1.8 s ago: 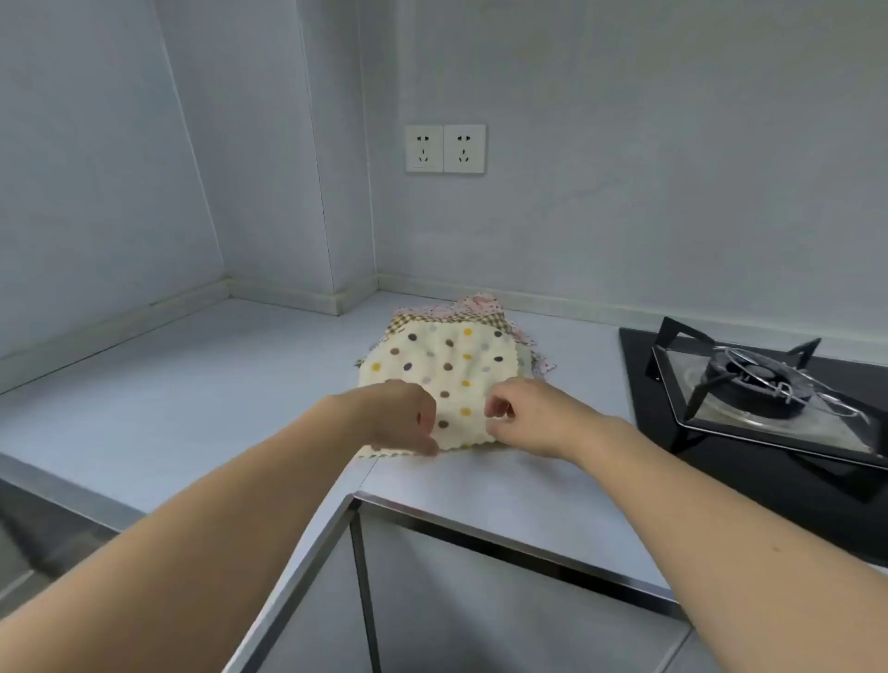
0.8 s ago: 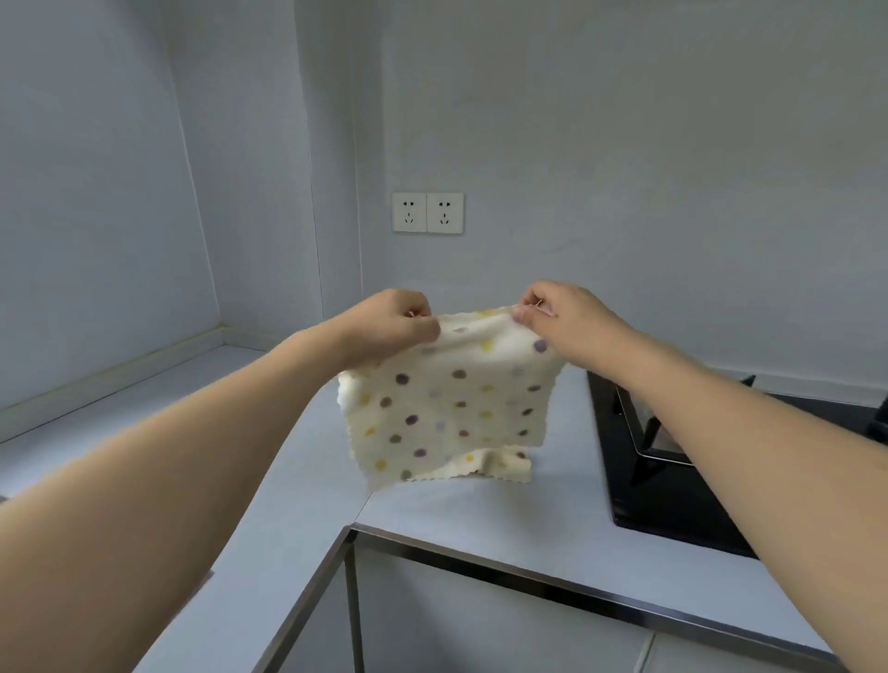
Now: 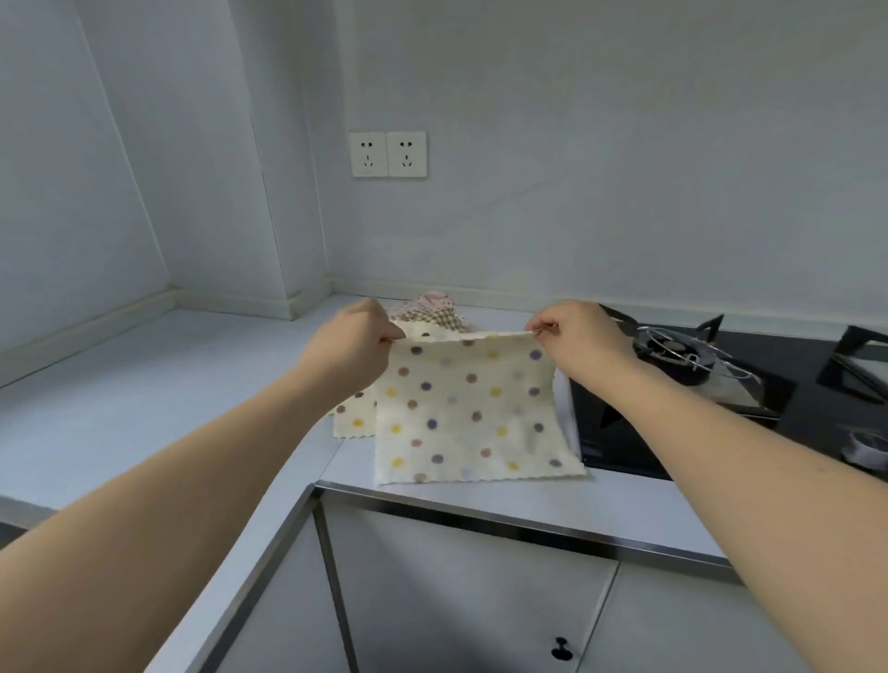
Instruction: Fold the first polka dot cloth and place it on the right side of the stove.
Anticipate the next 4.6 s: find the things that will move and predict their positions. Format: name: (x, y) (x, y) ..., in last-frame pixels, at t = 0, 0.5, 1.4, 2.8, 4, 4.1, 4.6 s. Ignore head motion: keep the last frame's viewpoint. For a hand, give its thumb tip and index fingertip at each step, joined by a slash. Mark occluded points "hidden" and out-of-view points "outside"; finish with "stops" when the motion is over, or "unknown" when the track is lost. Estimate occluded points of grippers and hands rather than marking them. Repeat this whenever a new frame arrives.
cream polka dot cloth: (469, 407) (474, 445) (493, 442) (499, 418) (479, 444) (482, 446) (463, 451)
left hand: (375, 335)/(398, 345) (411, 472)/(413, 472) (440, 444)/(402, 450) (417, 404)/(403, 404) (446, 407)/(454, 391) (463, 432)/(463, 415) (426, 415)/(412, 417)
right hand: (548, 327)/(525, 333) (560, 455)/(542, 454) (565, 418)/(565, 441) (593, 340)/(583, 347) (509, 393)/(514, 379) (499, 424)/(508, 412) (489, 439)/(512, 405)

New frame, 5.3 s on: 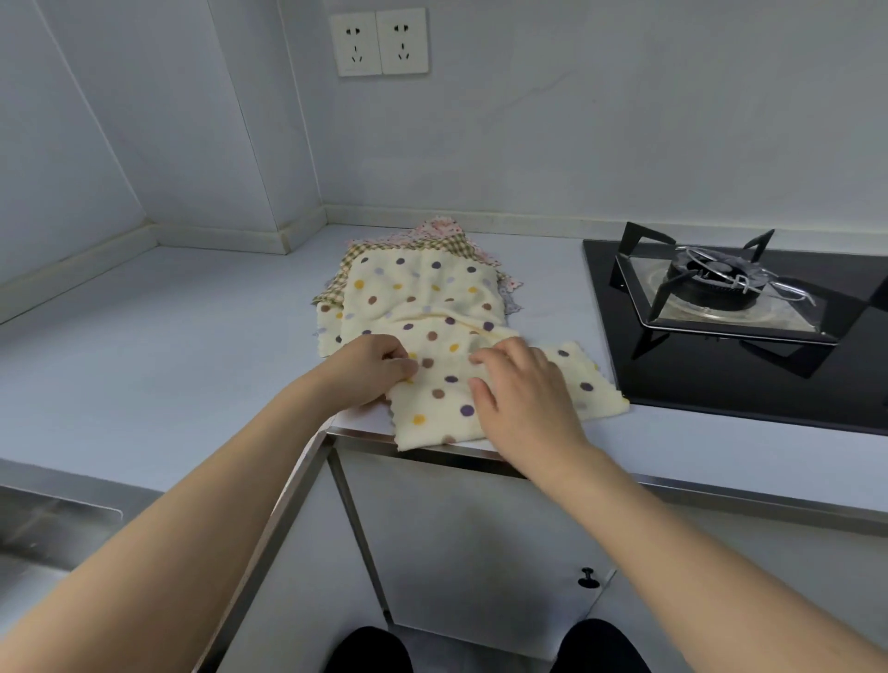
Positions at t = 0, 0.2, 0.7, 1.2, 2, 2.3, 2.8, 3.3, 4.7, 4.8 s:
cream polka dot cloth: (465, 395) (487, 373) (486, 387) (497, 392) (543, 402) (542, 405) (558, 381) (565, 388) (543, 399) (550, 403)
left hand: (416, 361)/(404, 373) (395, 359)/(400, 362) (349, 381)/(395, 385) (475, 329)/(474, 327) (531, 346)/(506, 348) (520, 342)/(499, 362) (527, 307)/(509, 342) (550, 320)/(542, 333) (510, 372)/(491, 389) (527, 390)/(504, 394)
right hand: (472, 379)/(475, 353) (435, 408)/(446, 373) (406, 451)/(416, 442) (537, 377)/(535, 378) (601, 400)/(597, 398) (596, 392)/(595, 388) (605, 343)/(589, 351) (630, 322)/(611, 331) (578, 381)/(579, 370) (583, 376)/(581, 377)

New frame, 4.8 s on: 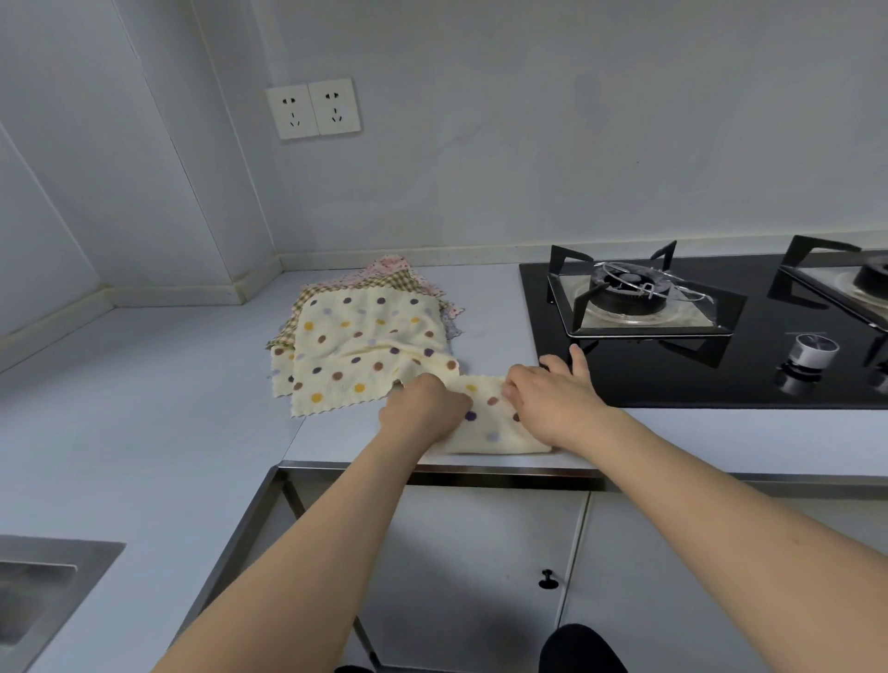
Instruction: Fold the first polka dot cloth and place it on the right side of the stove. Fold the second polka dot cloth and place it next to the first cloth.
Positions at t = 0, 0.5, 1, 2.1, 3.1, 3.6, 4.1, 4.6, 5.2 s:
cream polka dot cloth: (486, 415) (482, 368) (468, 290) (851, 191) outside outside outside stops
left hand: (463, 405)/(443, 412) (451, 335)/(454, 344) (425, 213)/(425, 235) outside outside outside outside (798, 133)/(770, 128) (530, 194)/(517, 188)
right hand: (511, 387)/(512, 388) (494, 347)/(497, 329) (488, 204)/(488, 216) outside outside outside outside (877, 119)/(853, 110) (597, 169)/(588, 162)

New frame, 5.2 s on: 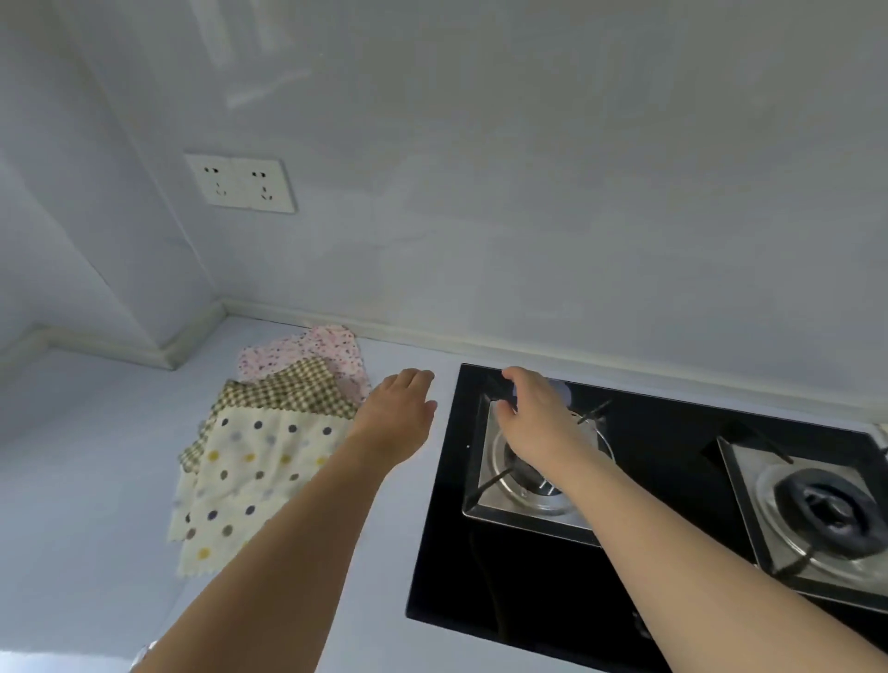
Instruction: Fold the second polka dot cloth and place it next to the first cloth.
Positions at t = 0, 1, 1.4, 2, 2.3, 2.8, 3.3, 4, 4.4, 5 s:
cream polka dot cloth: (257, 479) (275, 478) (256, 503) (217, 627) outside (276, 580) (274, 628) (273, 627) (293, 618) (327, 606)
left hand: (432, 396)/(429, 368) (266, 502)/(271, 491) (248, 556)/(255, 547) (167, 625)/(169, 614) (160, 622)/(164, 615) (213, 515)/(227, 510) outside/(213, 660) (190, 618)/(202, 631) (250, 628)/(250, 608) (277, 653)/(284, 652)
right hand: (501, 398)/(503, 367) (309, 504)/(306, 486) (273, 578)/(298, 548) (301, 583)/(301, 585) (320, 596)/(327, 626) (348, 532)/(341, 528) (324, 664)/(326, 649) (319, 640)/(338, 661) (348, 582)/(347, 580) (358, 563)/(370, 564)

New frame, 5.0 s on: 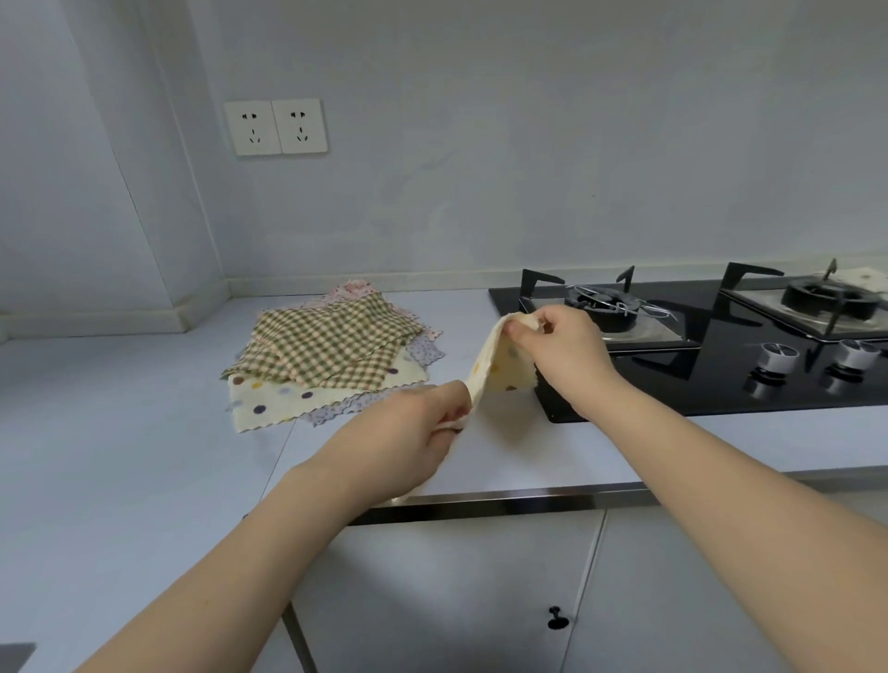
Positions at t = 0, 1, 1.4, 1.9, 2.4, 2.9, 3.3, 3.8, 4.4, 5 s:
cream polka dot cloth: (488, 372) (485, 368) (460, 333) (407, 333) (432, 358) (416, 441) (406, 445) (415, 438) (408, 422) (402, 441)
left hand: (451, 426)/(460, 417) (483, 409)/(479, 434) (411, 355)/(401, 386) (299, 296)/(309, 307) (339, 325)/(347, 344) (345, 410)/(334, 428) (357, 421)/(355, 421) (346, 418)/(356, 407) (322, 426)/(333, 432) (346, 414)/(350, 414)
right hand: (510, 317)/(516, 330) (513, 240)/(517, 258) (520, 201)/(509, 208) (497, 278)/(502, 279) (544, 274)/(536, 289) (470, 357)/(475, 331) (423, 411)/(440, 380) (476, 366)/(503, 361) (470, 327)/(455, 291) (418, 408)/(435, 377)

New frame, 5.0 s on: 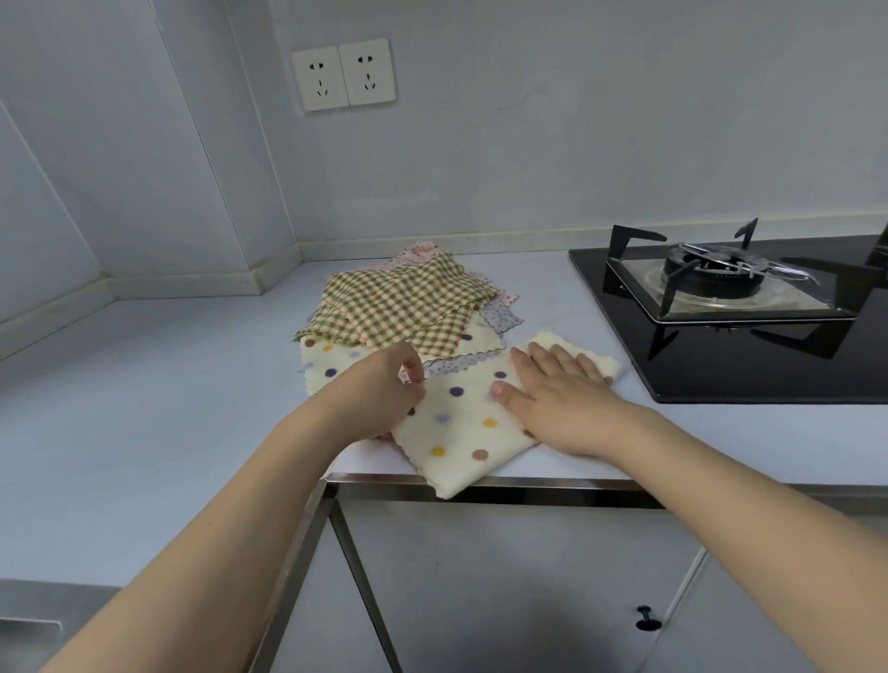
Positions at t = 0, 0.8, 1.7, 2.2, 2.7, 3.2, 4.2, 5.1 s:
cream polka dot cloth: (479, 413) (503, 416) (497, 404) (477, 406) (473, 417) (472, 403) (539, 365) (558, 345)
left hand: (419, 381)/(423, 381) (409, 403)/(420, 394) (427, 373)/(413, 397) (438, 383)/(433, 389) (418, 400)/(410, 410) (406, 399)/(401, 402) (511, 318)/(504, 335) (498, 301)/(505, 329)
right hand: (497, 379)/(514, 345) (562, 350)/(567, 355) (549, 325)/(570, 337) (487, 395)/(506, 355) (491, 385)/(495, 347) (441, 486)/(454, 405) (598, 351)/(606, 366) (594, 303)/(595, 282)

